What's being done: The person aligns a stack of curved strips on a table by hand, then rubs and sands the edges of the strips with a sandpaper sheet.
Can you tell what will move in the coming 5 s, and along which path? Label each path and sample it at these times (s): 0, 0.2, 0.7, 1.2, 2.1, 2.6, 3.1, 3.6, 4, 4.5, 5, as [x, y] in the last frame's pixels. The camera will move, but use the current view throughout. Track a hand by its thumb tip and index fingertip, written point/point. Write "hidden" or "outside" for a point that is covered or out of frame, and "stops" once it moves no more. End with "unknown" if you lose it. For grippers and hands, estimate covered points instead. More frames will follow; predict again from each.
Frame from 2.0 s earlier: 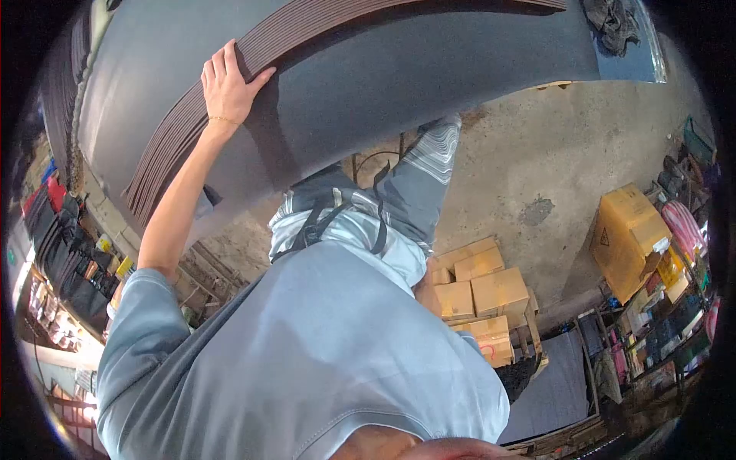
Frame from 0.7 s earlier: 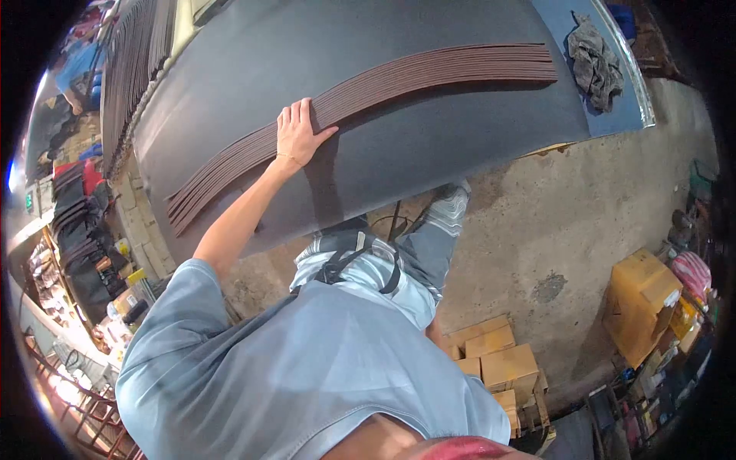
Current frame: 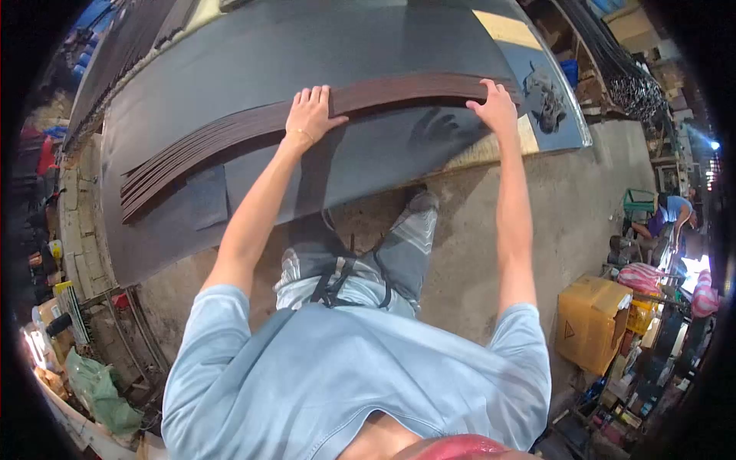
stack of long curved brown strips: [328, 105] [324, 104] [317, 117] [288, 126] [286, 119] [305, 121] stops
dark square sandpaper sheet: [207, 198] [207, 198] [207, 198] [207, 198] [338, 148] [359, 109] [417, 95] [388, 96] [373, 101] [386, 102] [467, 94]
left hand: [345, 117]/[324, 85] [344, 119]/[324, 88] [345, 127]/[326, 95] [293, 122]/[264, 91] [300, 149]/[301, 141] [336, 133]/[325, 99] stops
right hand: [473, 103]/[484, 82] [486, 101]/[480, 65] [461, 112]/[460, 73] [363, 98]/[364, 86] [340, 164]/[345, 133] [351, 125]/[350, 99] [396, 95]/[400, 83] [366, 96]/[370, 84] [348, 108]/[351, 94] [365, 113]/[363, 100] [434, 100]/[436, 92]

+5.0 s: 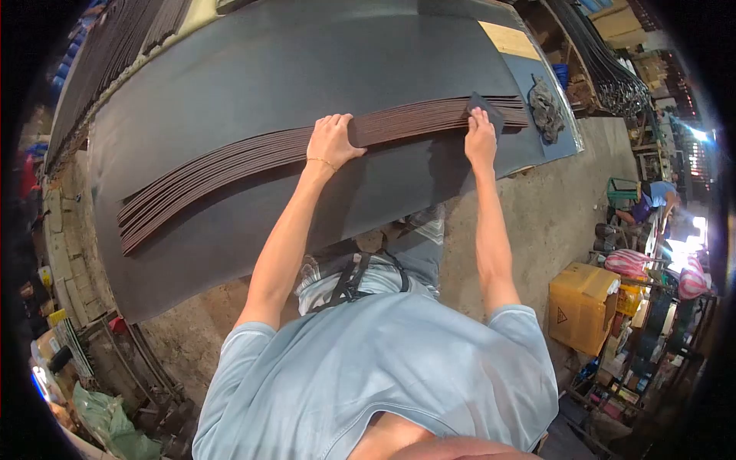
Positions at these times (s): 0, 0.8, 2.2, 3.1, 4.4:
stack of long curved brown strips: [329, 137] [332, 137] [337, 135] [334, 134] [353, 120]
dark square sandpaper sheet: [484, 115] [476, 110] [436, 169] stops
left hand: [361, 149]/[349, 116] [360, 151]/[348, 117] [357, 149]/[346, 116] [395, 139]/[381, 101] [359, 137]/[343, 105]
right hand: [454, 120]/[454, 111] [458, 123]/[455, 112] [426, 202]/[429, 169] [432, 135]/[418, 100] [516, 131]/[504, 101]

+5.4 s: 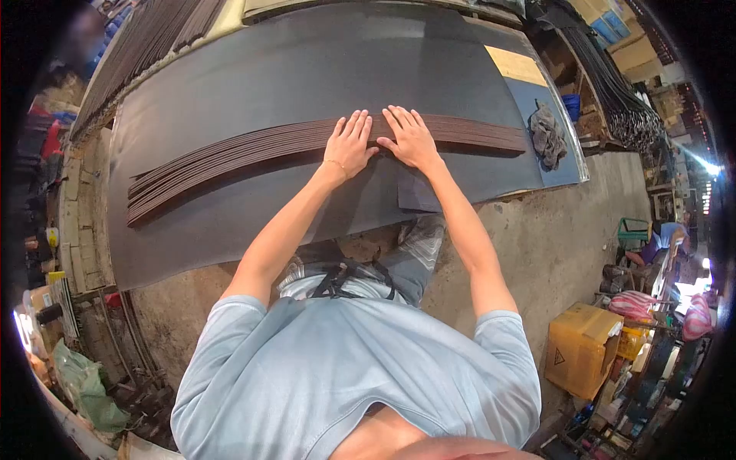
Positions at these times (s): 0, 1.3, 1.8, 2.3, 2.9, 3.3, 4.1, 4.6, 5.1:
stack of long curved brown strips: [333, 135] [338, 132] [344, 130] [367, 127] [361, 127] [361, 127] [324, 133] stops
left hand: [376, 148]/[368, 117] [374, 143]/[353, 108] [402, 155]/[398, 124] [426, 144]/[427, 112] unknown
right hand: [378, 138]/[386, 108] [436, 140]/[451, 112] [436, 140]/[452, 113] [443, 143]/[454, 116] [496, 154]/[512, 128] [485, 151]/[486, 114] [428, 145]/[431, 110] [390, 145]/[394, 110] [387, 144]/[393, 111]

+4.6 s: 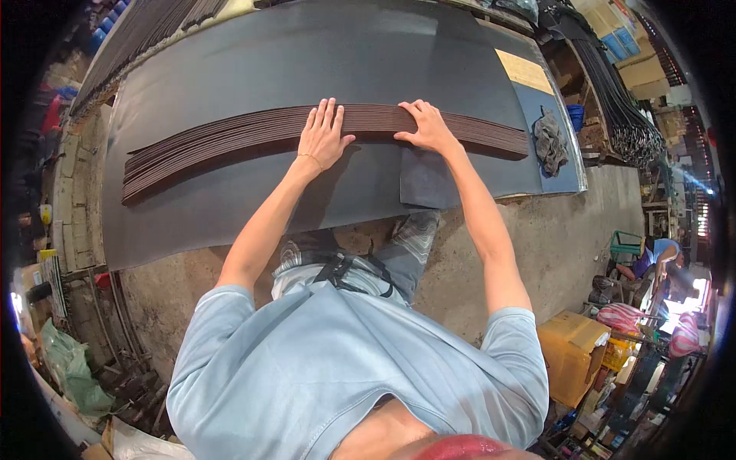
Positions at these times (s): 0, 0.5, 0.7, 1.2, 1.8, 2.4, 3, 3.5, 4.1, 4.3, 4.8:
stack of long curved brown strips: [333, 120] [330, 121] [328, 122] [331, 122] [323, 123] [314, 125] stops
dark square sandpaper sheet: [425, 179] [412, 191] [386, 193] [330, 124] [273, 128] [345, 126] [260, 131] [233, 144] [349, 121] [230, 133] [252, 131]
left hand: [351, 135]/[339, 106] [406, 219]/[420, 195] [367, 206]/[384, 185] [335, 169]/[339, 122] [293, 136]/[291, 118] [367, 139]/[358, 122] [282, 135]/[275, 123] [248, 141]/[239, 133] [370, 140]/[365, 127] [248, 138]/[242, 132] [258, 164]/[252, 120]
right hand: [395, 138]/[402, 104] [392, 137]/[400, 104] [394, 136]/[402, 104] [373, 140]/[388, 103] [374, 139]/[383, 104] [375, 139]/[382, 105] [376, 139]/[381, 105] [378, 134]/[387, 100] [375, 140]/[383, 106] [375, 138]/[382, 104] [349, 142]/[356, 99]

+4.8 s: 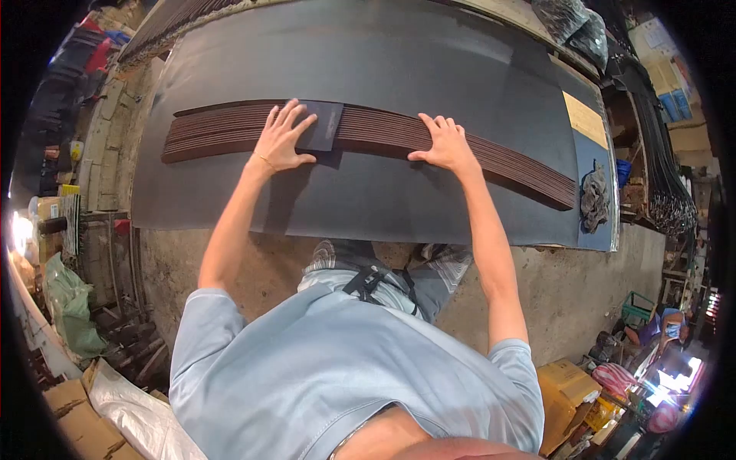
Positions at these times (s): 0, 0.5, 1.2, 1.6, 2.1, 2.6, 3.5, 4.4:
dark square sandpaper sheet: [313, 124] [377, 130] [290, 118] [273, 124] [257, 122] [385, 136] [430, 139] [348, 182]
left hand: [312, 159]/[315, 113] [390, 148]/[400, 121] [329, 130]/[330, 114] [288, 134]/[286, 121] [272, 129]/[268, 117] [393, 148]/[398, 131] [439, 149]/[438, 133] [344, 146]/[345, 100]
right hand: [410, 158]/[424, 116] [407, 155]/[426, 116] [406, 160]/[439, 107] [405, 159]/[440, 107] [409, 158]/[436, 112] [433, 166]/[470, 119] [435, 163]/[472, 120] [425, 161]/[443, 125]

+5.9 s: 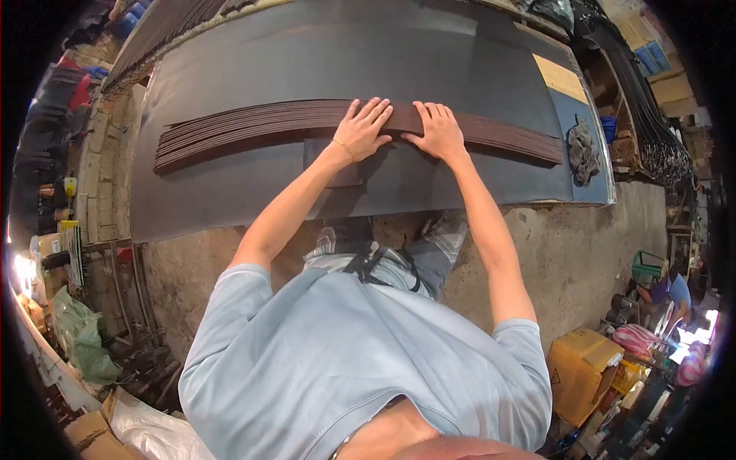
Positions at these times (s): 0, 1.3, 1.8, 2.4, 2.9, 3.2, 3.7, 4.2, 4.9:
dark square sandpaper sheet: [332, 163] [336, 167] [333, 161] [364, 125] [285, 134] [329, 128] [304, 123] [369, 113] [263, 121]
left hand: [391, 141]/[385, 102] [357, 194]/[347, 156] [341, 181]/[352, 151] [395, 133]/[394, 111] [327, 124]/[323, 112] [354, 128]/[352, 114] [325, 119]/[319, 108] [394, 116]/[394, 92] [290, 109]/[285, 101]

